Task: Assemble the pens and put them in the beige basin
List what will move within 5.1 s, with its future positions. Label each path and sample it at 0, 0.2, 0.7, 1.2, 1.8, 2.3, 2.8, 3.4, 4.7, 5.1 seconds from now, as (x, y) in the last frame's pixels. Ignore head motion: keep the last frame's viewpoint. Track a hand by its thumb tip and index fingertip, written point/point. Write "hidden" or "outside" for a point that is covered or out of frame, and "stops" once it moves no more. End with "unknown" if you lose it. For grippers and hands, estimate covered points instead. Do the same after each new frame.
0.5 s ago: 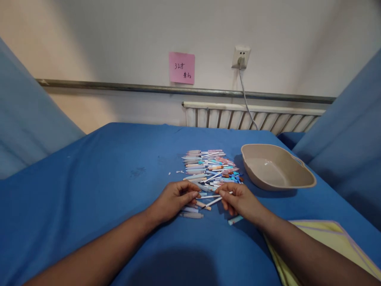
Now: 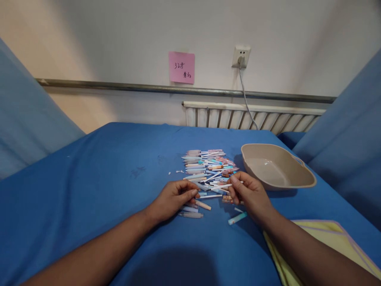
white pen refill: (224, 186) (223, 187) (222, 188) (215, 193) (212, 197) (205, 203) (213, 193) (211, 191) (213, 194) (208, 197)
grey pen barrel: (192, 215) (192, 215) (192, 215) (192, 215) (192, 215) (192, 215) (192, 215) (197, 218) (185, 191) (191, 196)
left hand: (199, 193)/(199, 193) (200, 194)/(199, 194) (201, 196)/(200, 197) (202, 198)/(201, 197) (202, 198)/(199, 196) (207, 210)/(204, 196) (195, 220)/(194, 217) (199, 218)/(196, 217) (191, 193)/(192, 193) (198, 201)/(198, 199)
right hand: (231, 178)/(231, 187) (229, 179)/(231, 188) (227, 181)/(228, 188) (219, 192)/(219, 198) (217, 200)/(209, 197) (215, 213)/(201, 196) (219, 199)/(212, 192) (220, 198)/(215, 198) (221, 197)/(215, 200) (220, 200)/(211, 199)

